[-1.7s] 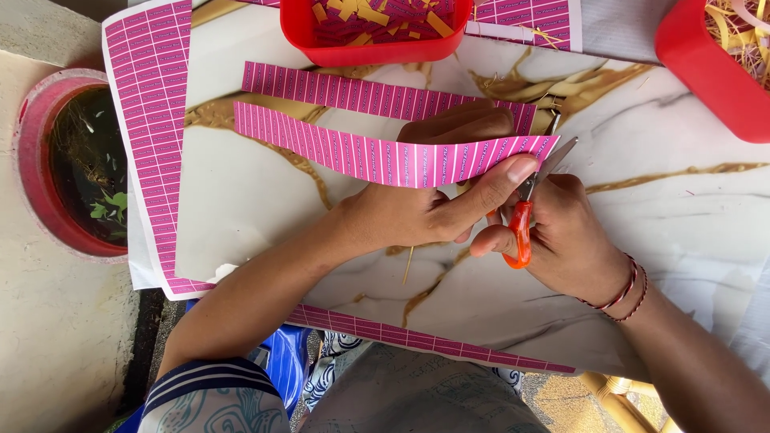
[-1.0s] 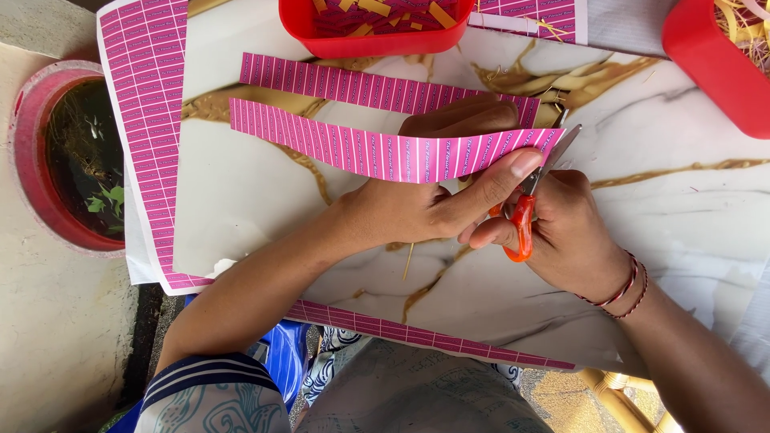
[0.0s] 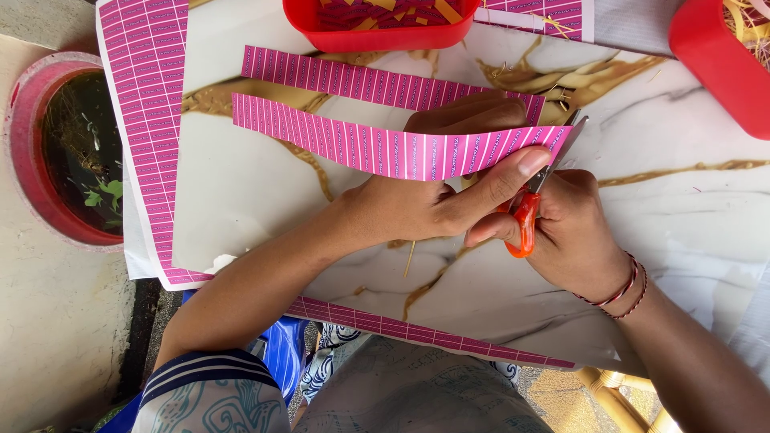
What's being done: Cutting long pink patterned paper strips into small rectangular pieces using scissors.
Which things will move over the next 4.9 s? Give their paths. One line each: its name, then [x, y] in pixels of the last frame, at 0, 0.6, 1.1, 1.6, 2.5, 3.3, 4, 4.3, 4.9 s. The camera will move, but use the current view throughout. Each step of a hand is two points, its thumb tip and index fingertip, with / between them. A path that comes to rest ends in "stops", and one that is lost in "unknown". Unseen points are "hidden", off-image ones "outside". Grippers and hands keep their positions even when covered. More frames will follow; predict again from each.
orange-handled scissors: [535, 185] [565, 165] [625, 159] [641, 151] [540, 188] [529, 193] stops
long pink patterned paper strip: [401, 155] [402, 156] [398, 143] [407, 138] [405, 140] [405, 155] stops
left hand: [539, 164]/[507, 176] [525, 187]/[487, 205] [533, 166]/[543, 145] [519, 169]/[498, 176] [512, 156]/[531, 145] [527, 177]/[538, 158] [512, 173]/[543, 149] [518, 172]/[544, 150] [524, 180]/[545, 154]
right hand: [468, 228]/[481, 223] [501, 202]/[486, 223] [538, 161]/[543, 165] [549, 160]/[559, 159] [478, 233]/[469, 229] [474, 237]/[505, 224] [477, 242]/[505, 232] stops

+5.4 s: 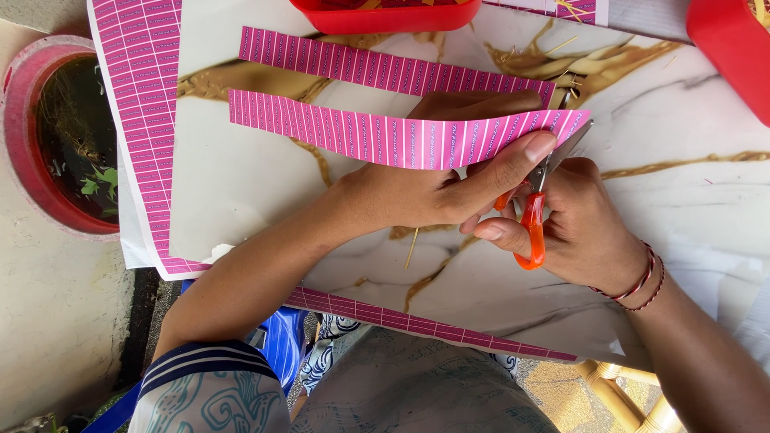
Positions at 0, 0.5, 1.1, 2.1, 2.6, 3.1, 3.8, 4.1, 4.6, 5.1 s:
long pink patterned paper strip: [409, 143] [409, 143] [409, 143] [408, 144] [405, 146] [402, 145] [409, 134] [409, 142] [406, 145] [401, 126]
left hand: [526, 164]/[564, 139] [525, 159]/[559, 138] [508, 159]/[542, 144] [535, 193]/[551, 148] [544, 150]/[557, 129] [533, 161]/[557, 114] [548, 152]/[515, 157] [545, 137]/[538, 145] [543, 137]/[533, 149] [538, 123]/[523, 146]
right hand: [480, 229]/[482, 215] [482, 226]/[473, 221] [481, 222]/[474, 225] [476, 216]/[479, 223] [478, 215]/[479, 225] [475, 213]/[480, 223] [475, 212]/[479, 221] [475, 214]/[478, 211] [474, 214]/[475, 203] [471, 221]/[489, 227]

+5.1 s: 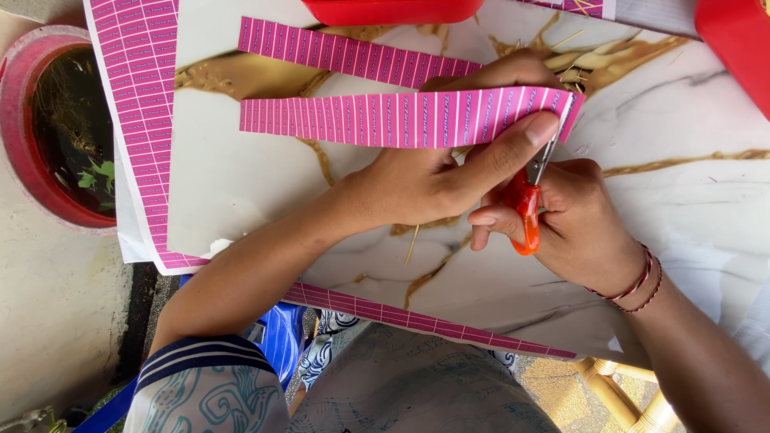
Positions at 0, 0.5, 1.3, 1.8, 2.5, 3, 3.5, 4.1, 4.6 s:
orange-handled scissors: [534, 176] [589, 152] [739, 117] [730, 112] [730, 109] [682, 120] [650, 136] [556, 172] [542, 187]
long pink patterned paper strip: [407, 120] [398, 99] [396, 93] [370, 72] [355, 94] stops
small pink paper label: [574, 115] [548, 97] [616, 94] [596, 102] [596, 103] [569, 100] [572, 109] [551, 108] [557, 129]
left hand: [551, 118]/[534, 143] [532, 83]/[503, 108] [535, 62]/[489, 195] [516, 92]/[519, 151] [572, 135]/[558, 131] [560, 103]/[555, 105] [574, 114]/[564, 117] [543, 107]/[532, 119] [551, 130]/[535, 142]
right hand: [476, 219]/[494, 224] [515, 184]/[515, 159] [649, 75]/[657, 98] [625, 84]/[627, 110] [622, 84]/[615, 110] [578, 107]/[582, 128] [543, 133]/[563, 132] [490, 219]/[509, 216] [487, 245]/[512, 228]

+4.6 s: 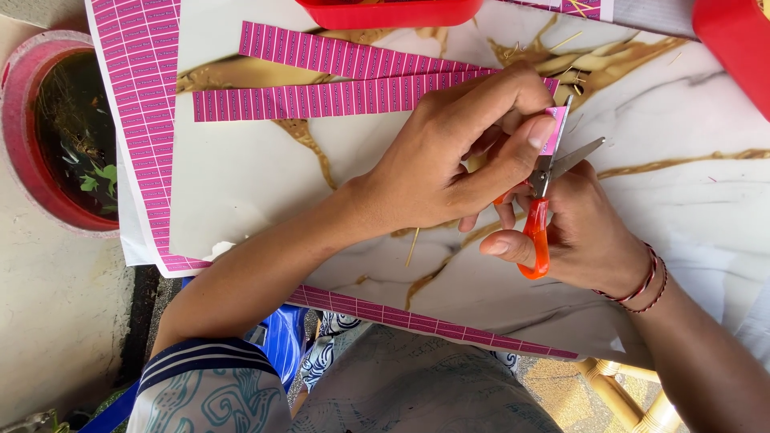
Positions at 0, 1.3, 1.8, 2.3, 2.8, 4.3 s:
orange-handled scissors: [540, 188] [540, 185] [539, 182] [537, 179] [537, 177] [584, 163]
right hand: [485, 245]/[510, 228] [493, 238]/[512, 224] [486, 237]/[492, 225] [484, 236]/[472, 227] [481, 229]/[473, 229] [501, 183]/[522, 174]

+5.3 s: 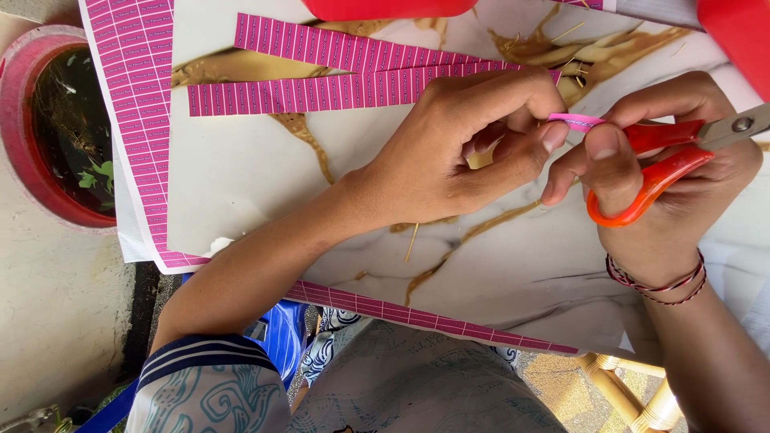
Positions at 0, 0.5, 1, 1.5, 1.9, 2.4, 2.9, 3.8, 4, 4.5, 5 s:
orange-handled scissors: [710, 137] [703, 126] [699, 106] [595, 149] [549, 169] [665, 133] [685, 133] [706, 132] [723, 126] [721, 103] [718, 101]
small pink paper label: [575, 121] [568, 137] [562, 145] [551, 106] [563, 113] [564, 108] [560, 107] [562, 120] [585, 115] [579, 110] [578, 110]
left hand: [560, 133]/[536, 150] [543, 165]/[536, 163] [558, 153]/[535, 158] [551, 113]/[518, 137] [552, 119]/[526, 136] [564, 121]/[538, 139] [558, 127]/[540, 133] [569, 132]/[544, 153] [568, 136]/[547, 134] [571, 131]/[580, 101] [568, 124]/[579, 99]
right hand: [594, 120]/[615, 132] [577, 117]/[602, 130] [576, 123]/[594, 125] [519, 206]/[514, 192] [487, 221]/[487, 210] [551, 136]/[569, 124] [564, 122]/[583, 123] [586, 123]/[602, 125] [613, 112]/[623, 120] [609, 108]/[615, 118] [610, 108]/[607, 121]

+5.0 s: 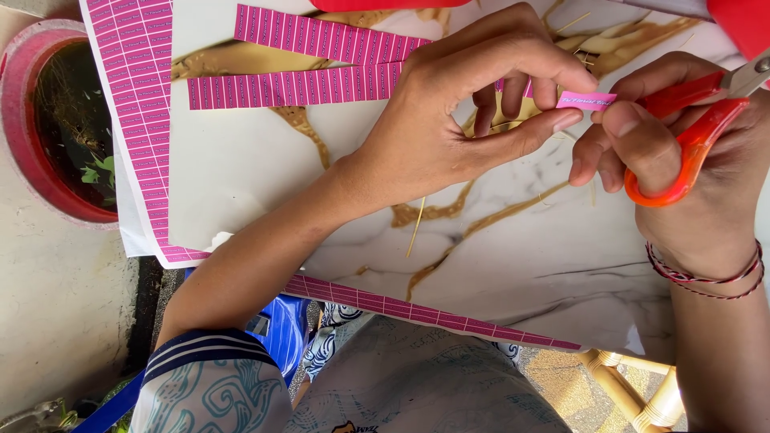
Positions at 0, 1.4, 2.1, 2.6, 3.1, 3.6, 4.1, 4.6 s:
orange-handled scissors: [731, 91] [725, 143] [719, 157] [729, 156] [726, 157] [720, 161] [700, 196] [735, 163]
small pink paper label: [586, 101] [579, 97] [570, 116] stops
left hand: [576, 115]/[589, 88] [576, 109]/[585, 83] [570, 145]/[570, 100] [529, 230]/[576, 105] [551, 208]/[576, 106] [569, 142]/[568, 108] [570, 133]/[577, 96] [574, 147]/[586, 105]
right hand: [618, 100]/[615, 113] [581, 106]/[600, 80] [568, 125]/[584, 106] [576, 122]/[574, 113] [576, 124]/[584, 115] [567, 127]/[568, 115] [525, 240]/[595, 96] [573, 129]/[615, 99]

